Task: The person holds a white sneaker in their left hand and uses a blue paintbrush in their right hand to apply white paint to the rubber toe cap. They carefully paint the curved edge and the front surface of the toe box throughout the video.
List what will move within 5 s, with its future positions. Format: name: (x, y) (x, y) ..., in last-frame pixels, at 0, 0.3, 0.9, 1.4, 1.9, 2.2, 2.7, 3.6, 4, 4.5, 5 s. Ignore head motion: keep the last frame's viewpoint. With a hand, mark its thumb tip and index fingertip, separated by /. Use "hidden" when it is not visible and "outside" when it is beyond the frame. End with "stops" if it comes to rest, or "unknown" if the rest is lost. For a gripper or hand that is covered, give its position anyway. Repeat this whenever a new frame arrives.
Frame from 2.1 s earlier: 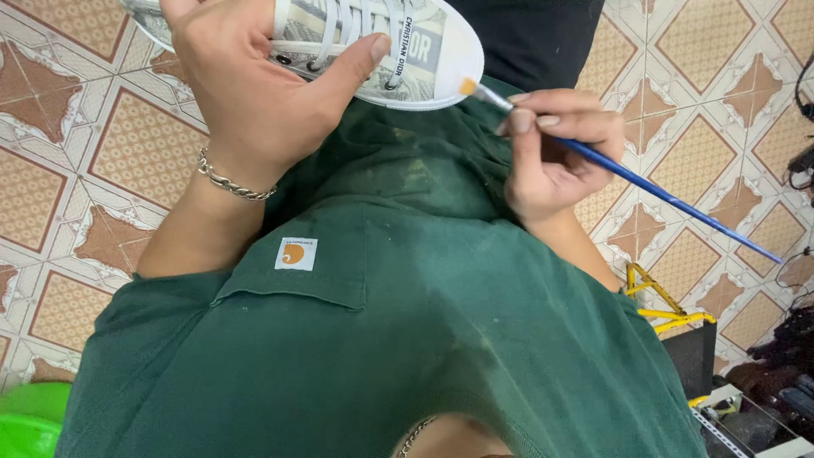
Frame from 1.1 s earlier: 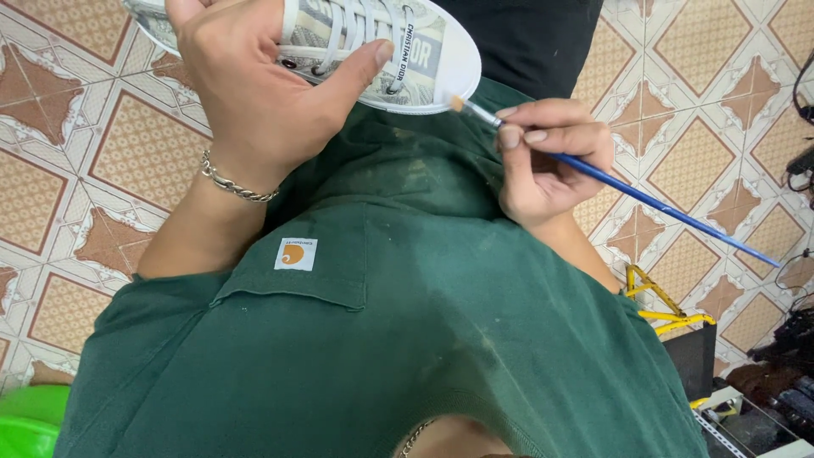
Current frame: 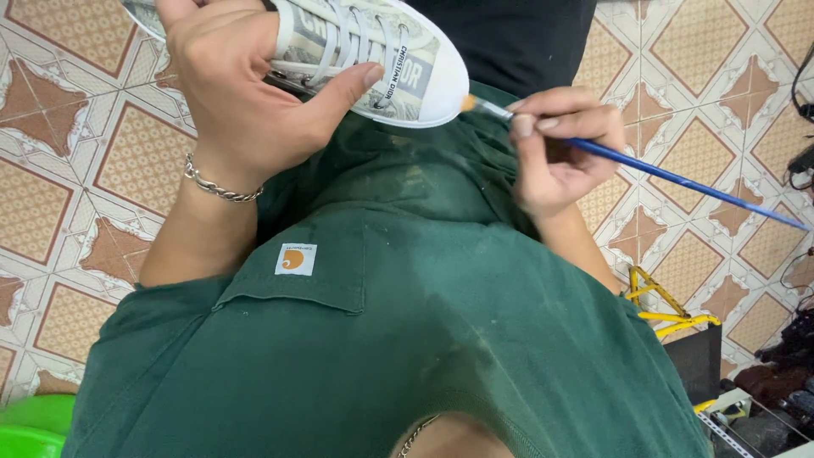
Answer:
blue-handled paintbrush: (633, 164) (633, 165) (641, 162) (647, 158) (651, 155) (654, 147) (655, 156) (656, 150) (651, 165) (652, 151) (737, 78)
left hand: (377, 59)/(256, 94) (377, 58)/(254, 91) (379, 65)/(253, 93) (380, 68)/(260, 101) (391, 83)/(253, 113) (386, 78)/(251, 108) (388, 84)/(251, 107) (381, 78)/(243, 108) (376, 70)/(248, 103) (381, 74)/(252, 110) (373, 69)/(279, 102)
right hand: (523, 116)/(551, 133) (514, 122)/(542, 138) (514, 127)/(543, 140) (540, 115)/(566, 137) (530, 109)/(558, 128) (526, 115)/(555, 130) (540, 104)/(565, 123) (541, 102)/(566, 122) (536, 121)/(565, 141) (530, 108)/(558, 127) (670, 6)/(678, 34)

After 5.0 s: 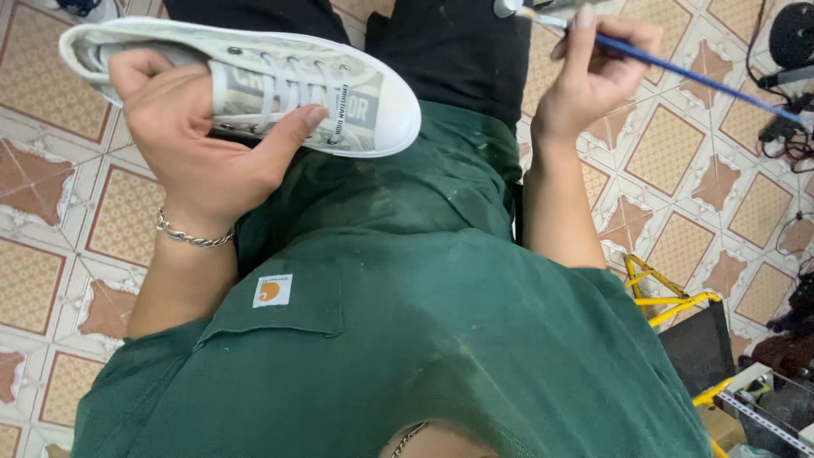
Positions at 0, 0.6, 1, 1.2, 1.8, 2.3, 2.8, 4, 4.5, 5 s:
white patterned Dior sneaker: (244, 87) (253, 86) (253, 85) (255, 87) (257, 86) (280, 87) (280, 91) (279, 94) stops
blue-handled paintbrush: (660, 64) (637, 27) (632, 24) (630, 26) (620, 90) (569, 145) (575, 147) (573, 169) (572, 179) (582, 164)
left hand: (324, 102)/(240, 144) (324, 100)/(234, 146) (325, 102)/(233, 147) (326, 101)/(243, 146) (327, 99)/(212, 133) (351, 98)/(219, 136) (351, 105)/(227, 142) (355, 113)/(224, 144) stops
right hand: (587, 9)/(600, 32) outside/(567, 7) outside/(559, 18) outside/(565, 9) (537, 61)/(566, 83) (464, 134)/(497, 142) (473, 122)/(507, 135) (460, 142)/(493, 154) (452, 168)/(485, 174) (470, 129)/(500, 144)

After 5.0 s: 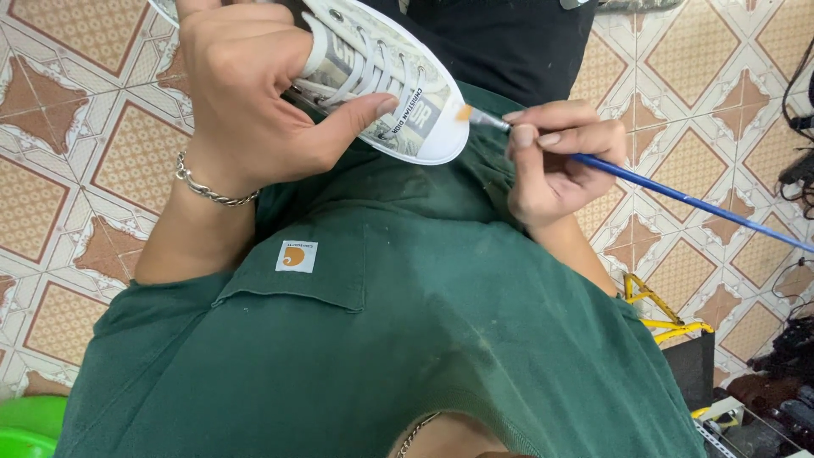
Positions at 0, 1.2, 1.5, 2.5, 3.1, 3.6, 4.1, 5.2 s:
white patterned Dior sneaker: (328, 56) (322, 56) (317, 49) (310, 45) (301, 45) (300, 37) (307, 45) (322, 42)
blue-handled paintbrush: (636, 179) (628, 193) (624, 202) (644, 177) (721, 97) (715, 67) (697, 51) (644, 164)
left hand: (401, 89)/(263, 102) (394, 83)/(260, 101) (389, 77)/(255, 96) (384, 77)/(255, 103) (361, 57)/(298, 77) (359, 39)/(327, 42) (365, 66)/(312, 75) (390, 84)/(262, 116)
right hand: (523, 125)/(552, 145) (499, 146)/(527, 164) (497, 150)/(529, 167) (525, 123)/(554, 146) (680, 37)/(686, 62) (663, 11)/(663, 29) outside/(624, 13) (532, 138)/(564, 150)

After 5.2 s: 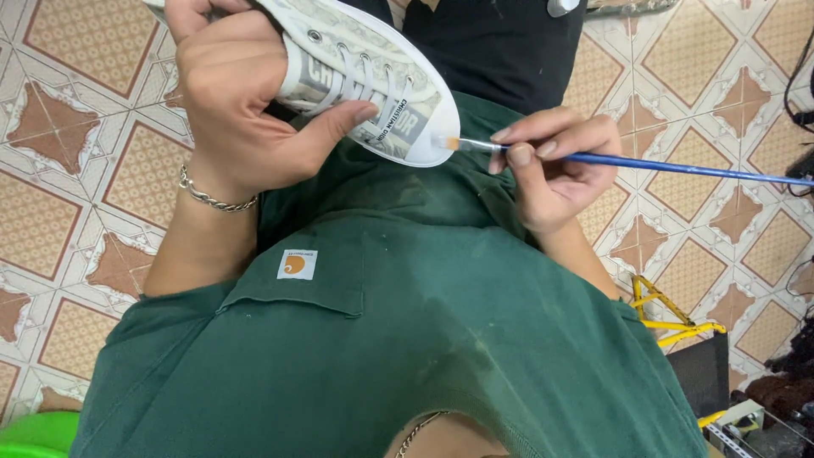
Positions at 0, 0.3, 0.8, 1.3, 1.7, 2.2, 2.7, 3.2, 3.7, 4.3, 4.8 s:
blue-handled paintbrush: (630, 163) (635, 159) (629, 166) (621, 182) (628, 175) (627, 178) (635, 172) (628, 184) (632, 187) (637, 188) (638, 178)
left hand: (380, 95)/(258, 131) (380, 98)/(254, 138) (385, 109)/(263, 140) (384, 115)/(273, 137) (387, 111)/(278, 140) (388, 108)/(277, 140) (387, 108)/(271, 143) (386, 109)/(273, 142) (383, 103)/(267, 143) (382, 96)/(269, 136) (377, 93)/(262, 138)
right hand: (519, 142)/(552, 153) (531, 129)/(562, 144) (515, 134)/(545, 150) (506, 156)/(535, 167) (515, 137)/(546, 156) (517, 144)/(550, 159) (528, 123)/(561, 146) (520, 135)/(549, 157) (536, 131)/(563, 155) (534, 134)/(562, 158) (524, 129)/(554, 154)

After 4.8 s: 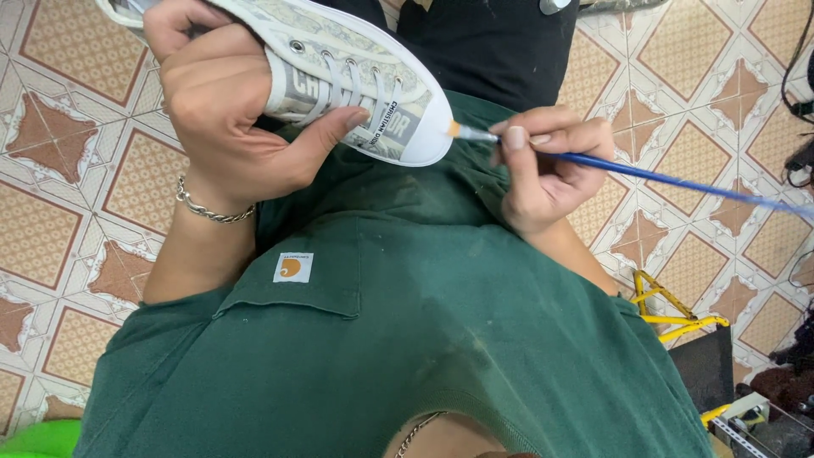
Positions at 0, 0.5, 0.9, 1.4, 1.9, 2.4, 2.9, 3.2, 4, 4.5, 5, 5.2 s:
white patterned Dior sneaker: (290, 65) (287, 61) (286, 60) (281, 57) (282, 63) (287, 64) (287, 67) (287, 66) (305, 87) (309, 90) stops
blue-handled paintbrush: (632, 172) (618, 180) (625, 162) (611, 161) (614, 158) (607, 149) (601, 153) (607, 143) (603, 100) (609, 107) (612, 120) (611, 120)
left hand: (369, 93)/(256, 141) (365, 88)/(261, 135) (358, 86)/(260, 123) (347, 85)/(247, 109) (352, 88)/(229, 114) (358, 95)/(234, 120) (356, 100)/(234, 128) (355, 101)/(238, 129) (362, 118)/(258, 132) (365, 126)/(254, 137) stops
right hand: (517, 126)/(548, 149) (515, 136)/(543, 155) (503, 129)/(531, 144) (477, 154)/(506, 160) (484, 142)/(514, 153) (487, 121)/(517, 134) (480, 130)/(509, 144) (494, 115)/(522, 130) (498, 112)/(529, 114) (496, 129)/(529, 128) (486, 126)/(521, 131) (486, 122)/(521, 129)

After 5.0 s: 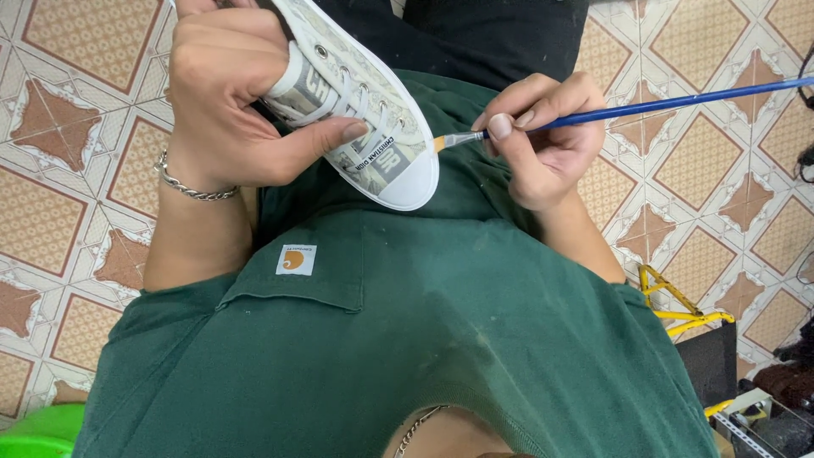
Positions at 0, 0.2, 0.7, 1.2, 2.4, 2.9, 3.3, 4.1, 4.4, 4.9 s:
white patterned Dior sneaker: (315, 76) (316, 77) (320, 81) (295, 62) (320, 65) (324, 67) (327, 71) stops
blue-handled paintbrush: (628, 109) (627, 109) (625, 96) (640, 81) (611, 107) (610, 104) (611, 102) (611, 102) (610, 106) (612, 112)
left hand: (373, 113)/(263, 122) (374, 113)/(264, 124) (380, 124)/(257, 124) (350, 86)/(279, 106) (364, 102)/(275, 95) (368, 103)/(278, 94) (372, 107)/(277, 96) (372, 111)/(286, 100) stops
right hand: (496, 114)/(533, 120) (496, 110)/(533, 118) (499, 100)/(534, 108) (562, 56)/(587, 75) (491, 119)/(527, 123) (491, 121)/(525, 122) (491, 114)/(526, 118) (500, 119)/(536, 119) (494, 117)/(530, 121) (491, 123)/(525, 129)

